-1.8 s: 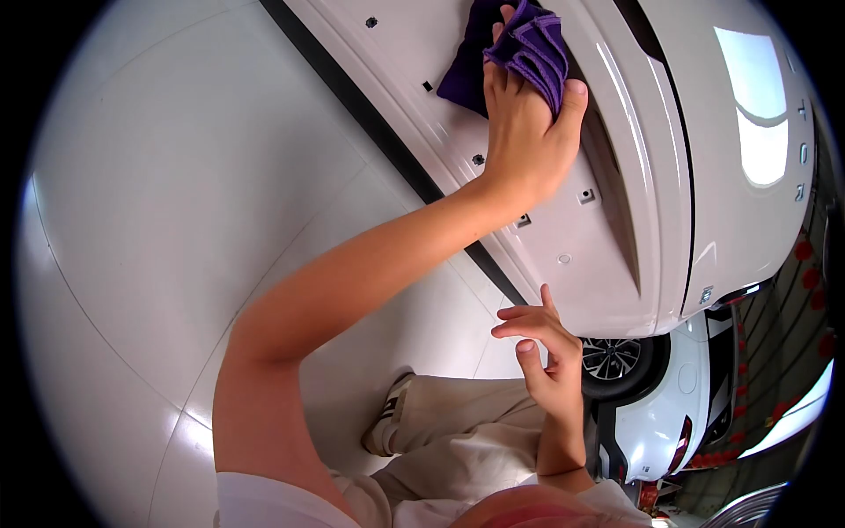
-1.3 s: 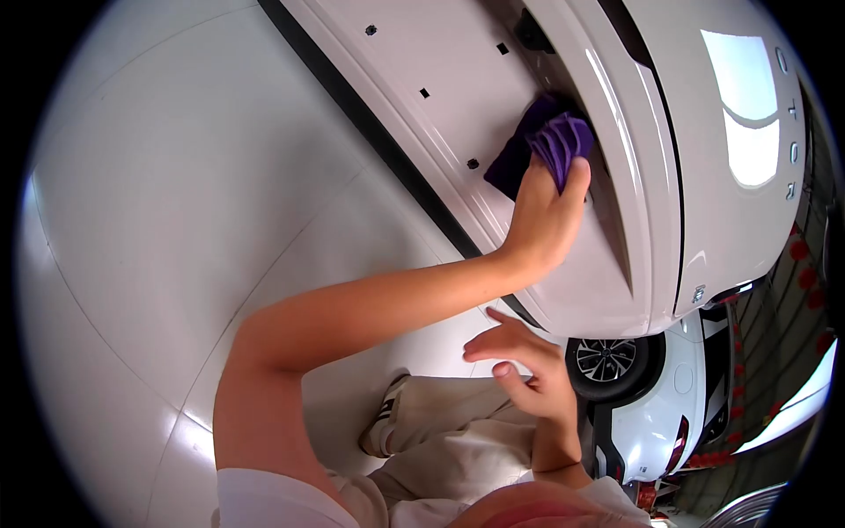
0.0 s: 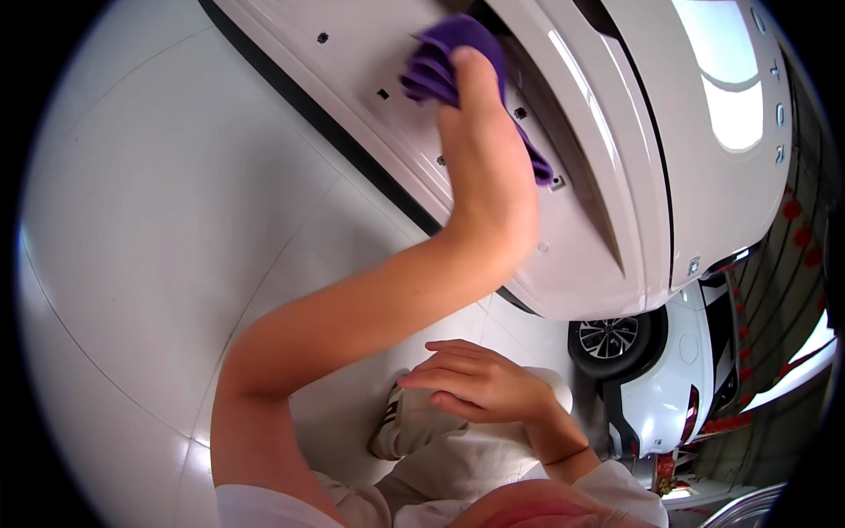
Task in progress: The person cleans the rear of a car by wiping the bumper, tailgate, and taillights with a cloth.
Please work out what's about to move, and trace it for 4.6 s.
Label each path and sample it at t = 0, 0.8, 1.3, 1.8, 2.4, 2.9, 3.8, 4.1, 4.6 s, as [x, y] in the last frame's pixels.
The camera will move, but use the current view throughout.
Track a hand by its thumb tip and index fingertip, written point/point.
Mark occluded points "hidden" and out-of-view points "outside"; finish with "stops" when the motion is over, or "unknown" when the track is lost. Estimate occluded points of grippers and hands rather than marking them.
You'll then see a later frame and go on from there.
purple microfiber cloth: [459, 63] [359, 39] [512, 154] [567, 256] [528, 188] [504, 166] [546, 179] [496, 106] [424, 79]
left hand: [454, 45]/[500, 86] [425, 46]/[397, 7] [550, 209]/[560, 166] [555, 295]/[585, 272] [505, 226]/[536, 198] [494, 212]/[523, 165] [541, 219]/[564, 189] [500, 152]/[513, 109] [471, 103]/[464, 56]
right hand: [436, 396]/[409, 379] [451, 409]/[429, 390] [635, 298]/[643, 281] [641, 264]/[676, 254] [491, 255]/[522, 203] [487, 244]/[505, 196] [522, 237]/[549, 196] [472, 173]/[490, 118] [446, 136]/[464, 77]

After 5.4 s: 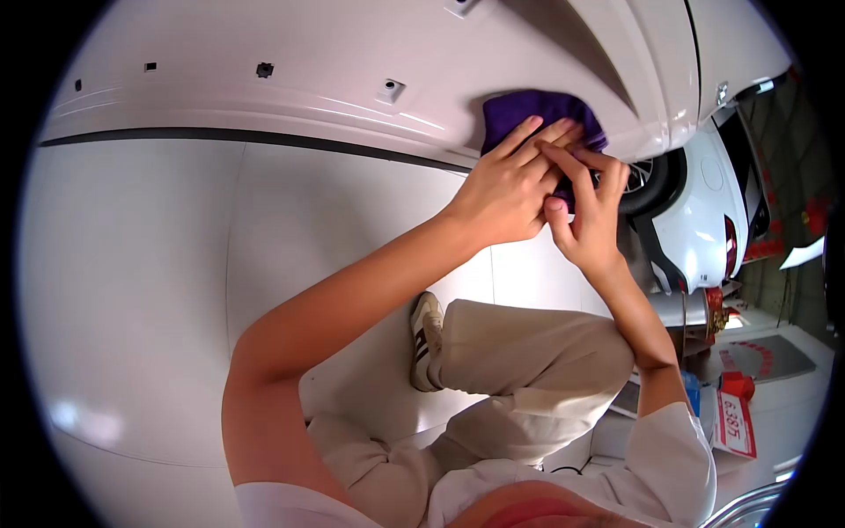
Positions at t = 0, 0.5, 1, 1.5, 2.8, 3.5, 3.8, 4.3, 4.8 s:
purple microfiber cloth: [544, 132] [445, 252] [393, 143] [395, 169] [435, 52] [286, 5] [180, 3] hidden hidden
left hand: [553, 192]/[569, 152] [484, 208]/[466, 226] [347, 53]/[398, 79] [385, 108]/[407, 122] [511, 175]/[496, 205] [428, 199]/[349, 216] [293, 164]/[241, 199] [114, 76]/[135, 102] [166, 103]/[153, 114]
right hand: [547, 191]/[553, 144] [484, 196]/[443, 187] [508, 134]/[402, 119] [521, 131]/[531, 186] [412, 37]/[430, 86] [237, 12]/[291, 45] [146, 11]/[184, 35] unknown

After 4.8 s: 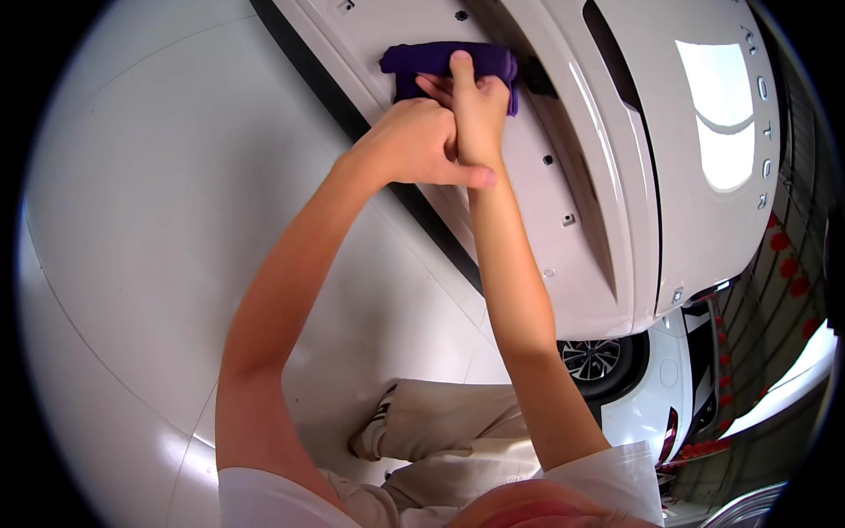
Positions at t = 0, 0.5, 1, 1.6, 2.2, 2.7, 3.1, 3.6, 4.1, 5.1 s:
purple microfiber cloth: [449, 71] [475, 77] [479, 52] [546, 194] [564, 193] [520, 120] [491, 62] [490, 58] [463, 13] [349, 12]
left hand: [487, 186]/[442, 163] [492, 193]/[439, 159] [464, 63]/[450, 47] [480, 116]/[460, 112] [478, 99]/[459, 109] [472, 73]/[452, 84] [453, 38]/[437, 43] [475, 51]/[469, 51] [438, 11]/[437, 3] outside
right hand: [466, 53]/[453, 84] [504, 77]/[486, 107] [500, 63]/[462, 74] [570, 218]/[555, 196] [578, 198]/[559, 214] [517, 114]/[497, 137] [479, 52]/[442, 65] [475, 47]/[438, 62] [448, 7]/[411, 34] [378, 43]/[367, 75]

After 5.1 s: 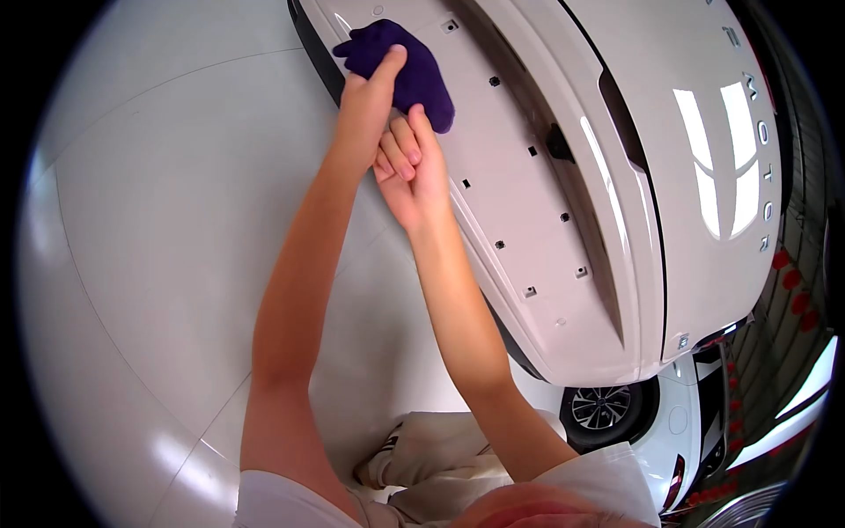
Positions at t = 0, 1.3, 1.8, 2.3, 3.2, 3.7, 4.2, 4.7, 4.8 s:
purple microfiber cloth: [396, 71] [394, 54] [380, 28] outside [431, 15] [466, 41] [495, 111] [301, 14] [297, 18]
left hand: [393, 48]/[394, 49] [395, 25]/[391, 32] [383, 5]/[380, 7] outside outside [474, 58]/[461, 24] [480, 157]/[505, 129] [343, 23]/[322, 12] [333, 22]/[318, 13]
right hand: [422, 105]/[412, 136] [565, 177]/[607, 140] [588, 195]/[624, 155] [564, 148]/[619, 118] [552, 149]/[620, 130] [584, 128]/[621, 130] [589, 138]/[618, 129] [366, 125]/[422, 69] [371, 134]/[421, 88]

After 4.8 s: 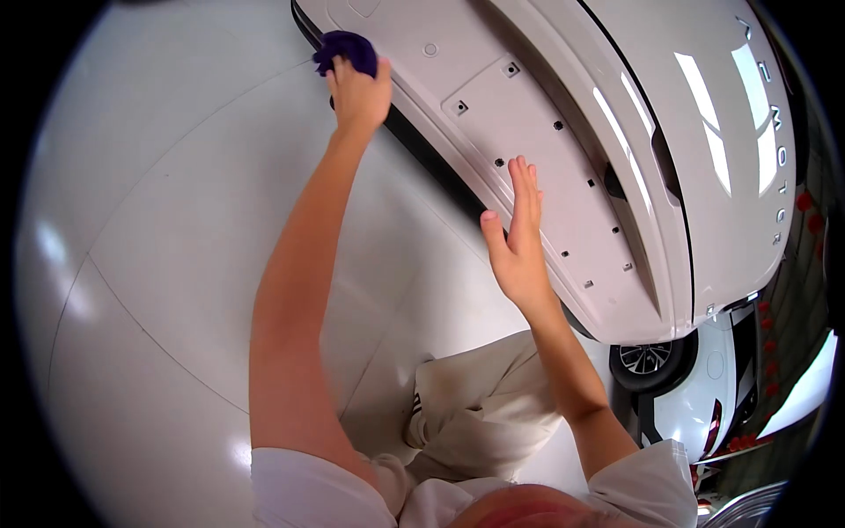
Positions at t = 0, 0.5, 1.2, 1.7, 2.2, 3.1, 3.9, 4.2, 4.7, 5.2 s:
purple microfiber cloth: [345, 57] [545, 162] [421, 54] [552, 138] [539, 113] [336, 105] [384, 99] [482, 186] [503, 225] [485, 220]
left hand: [389, 60]/[364, 47] [547, 210]/[556, 187] [454, 69]/[437, 51] [550, 190]/[547, 173] [542, 161]/[545, 139] [330, 85]/[346, 84] [442, 124]/[397, 102] [521, 243]/[511, 212] [477, 243]/[489, 241] [405, 143]/[382, 133]
right hand: [489, 209]/[520, 159] [498, 194]/[515, 144] [401, 79]/[419, 37] [515, 199]/[546, 155] [486, 170]/[525, 125] [285, 167]/[288, 127] [494, 229]/[500, 191] [498, 212]/[489, 188] [489, 253]/[472, 238] [524, 279]/[501, 269]

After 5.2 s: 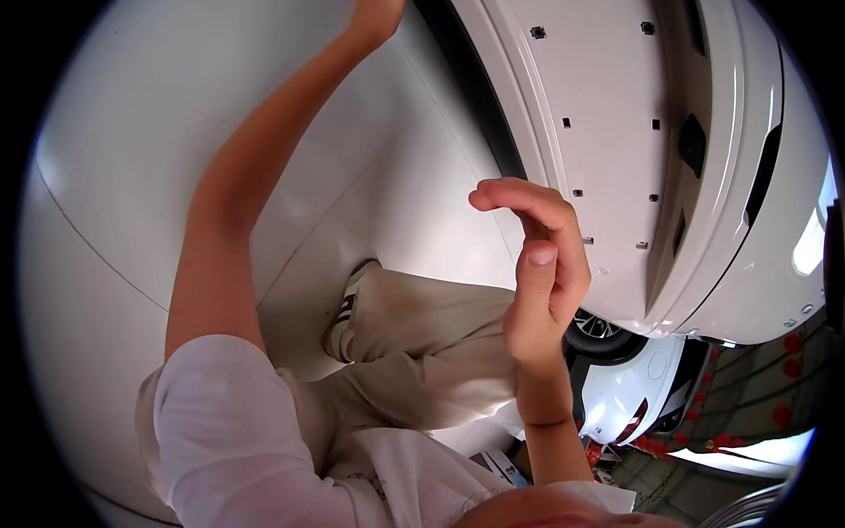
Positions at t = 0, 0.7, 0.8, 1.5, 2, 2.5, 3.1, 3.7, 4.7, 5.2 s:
purple microfiber cloth: [488, 109] [454, 90] [434, 51] outside hidden hidden hidden hidden hidden hidden
left hand: outside [508, 126]/[458, 87] [494, 86]/[448, 48] outside unknown
right hand: [538, 230]/[496, 190] [643, 196]/[657, 106] [721, 196]/[743, 138] unknown

